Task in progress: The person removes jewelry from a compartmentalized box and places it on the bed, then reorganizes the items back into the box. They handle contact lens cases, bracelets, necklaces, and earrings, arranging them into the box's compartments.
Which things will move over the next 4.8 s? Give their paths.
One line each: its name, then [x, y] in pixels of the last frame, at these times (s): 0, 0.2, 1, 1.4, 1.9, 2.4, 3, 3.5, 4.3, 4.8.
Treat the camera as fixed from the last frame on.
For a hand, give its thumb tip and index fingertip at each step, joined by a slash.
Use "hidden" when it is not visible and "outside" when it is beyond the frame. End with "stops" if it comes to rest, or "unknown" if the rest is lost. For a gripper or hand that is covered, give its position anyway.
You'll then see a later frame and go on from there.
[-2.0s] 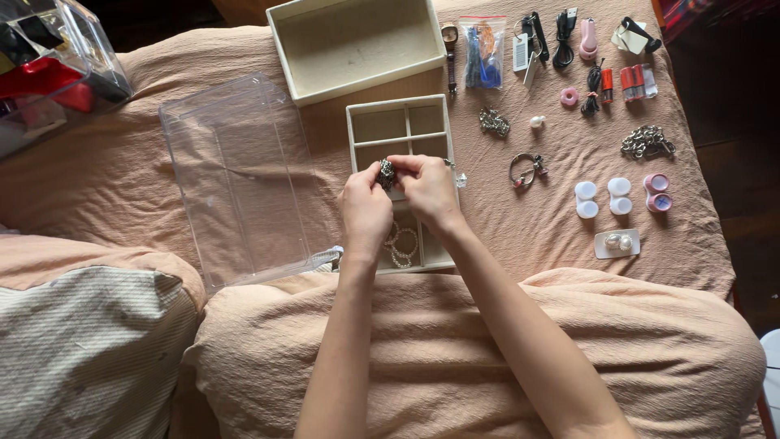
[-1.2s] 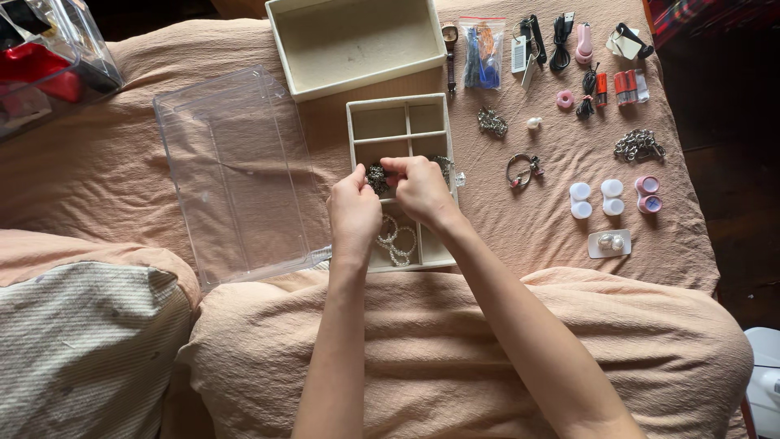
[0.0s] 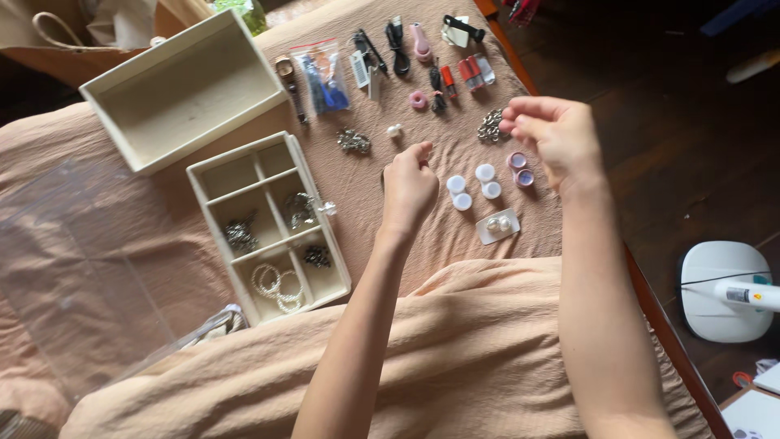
large-link silver chain: [492, 126] [492, 126] [498, 126] [489, 125] [444, 145] [316, 191] [234, 231] [238, 232] [246, 218] [246, 218]
left hand: [418, 166]/[428, 144] [451, 162]/[461, 139] [480, 148]/[479, 115] [481, 148]/[491, 122] [442, 160]/[438, 124] [306, 221]/[298, 176] [219, 258]/[232, 235] [223, 247]/[235, 242] [360, 214]/[370, 206] [351, 153]/[334, 114]
right hand: [517, 119]/[512, 105] [546, 117]/[541, 105] [521, 132]/[518, 109] [501, 130]/[490, 116] [451, 135]/[442, 127] [321, 186]/[312, 172] [244, 226]/[228, 215] [252, 221]/[235, 216] [394, 165]/[385, 157] [373, 149]/[366, 138]

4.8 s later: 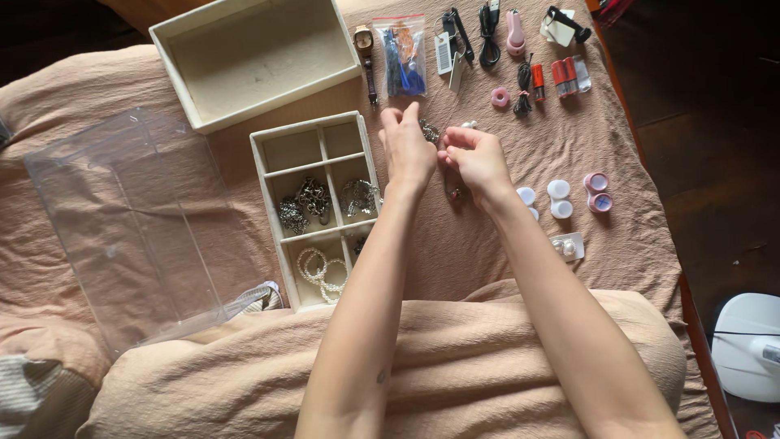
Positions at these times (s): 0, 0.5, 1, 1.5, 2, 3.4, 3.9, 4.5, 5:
small silver chain bracelet: [429, 132] [428, 140] [401, 121] [345, 134] hidden [343, 147] stops
bangle with red charms: [453, 189] [453, 189] [453, 189] [453, 189] [453, 189] [453, 179] [338, 131] [265, 121] [292, 147]
left hand: [423, 148]/[413, 105] [423, 143]/[427, 127] [393, 125]/[396, 104] [323, 133]/[329, 124] [326, 137]/[334, 127] [457, 190]/[448, 162] [330, 138]/[316, 109] [257, 136]/[238, 102] [258, 145]/[266, 145]
right hand: [447, 148]/[440, 135] [435, 145]/[430, 130] [413, 127]/[402, 115] [348, 132]/[338, 123] [357, 145]/[349, 137] [463, 179]/[458, 170] [345, 141]/[339, 121] [262, 134]/[258, 113] [296, 147]/[284, 142]

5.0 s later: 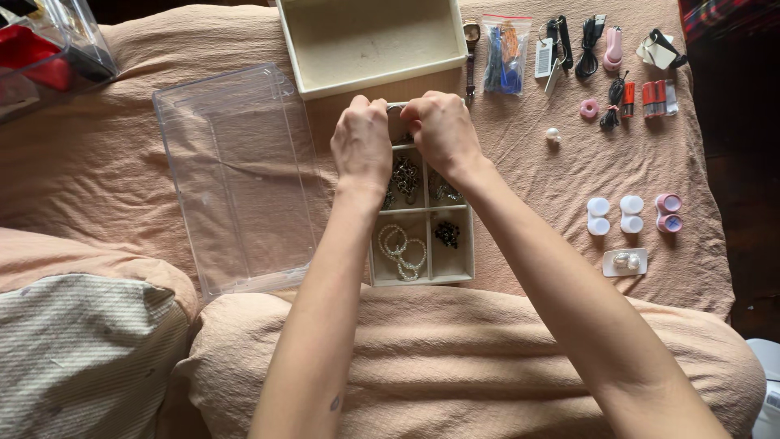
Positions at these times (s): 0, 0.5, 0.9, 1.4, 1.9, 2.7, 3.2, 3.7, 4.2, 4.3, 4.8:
left hand: [375, 112]/[380, 114] [367, 131]/[379, 103] [394, 237]/[391, 214] [425, 233]/[420, 229] [450, 254]/[447, 229] [449, 266]/[440, 240] [396, 261]/[367, 247] [420, 274]/[378, 252] [399, 271]/[373, 259] [398, 276]/[380, 267] [398, 285]/[388, 278]
right hand: [411, 120]/[402, 114] [425, 123]/[415, 106] [490, 225]/[488, 210] [477, 250]/[473, 240] [466, 254]/[472, 239] [490, 244]/[491, 230] [483, 250]/[485, 232] [470, 250]/[472, 241] [476, 242]/[490, 214] [473, 240]/[487, 211] [482, 239]/[486, 213]

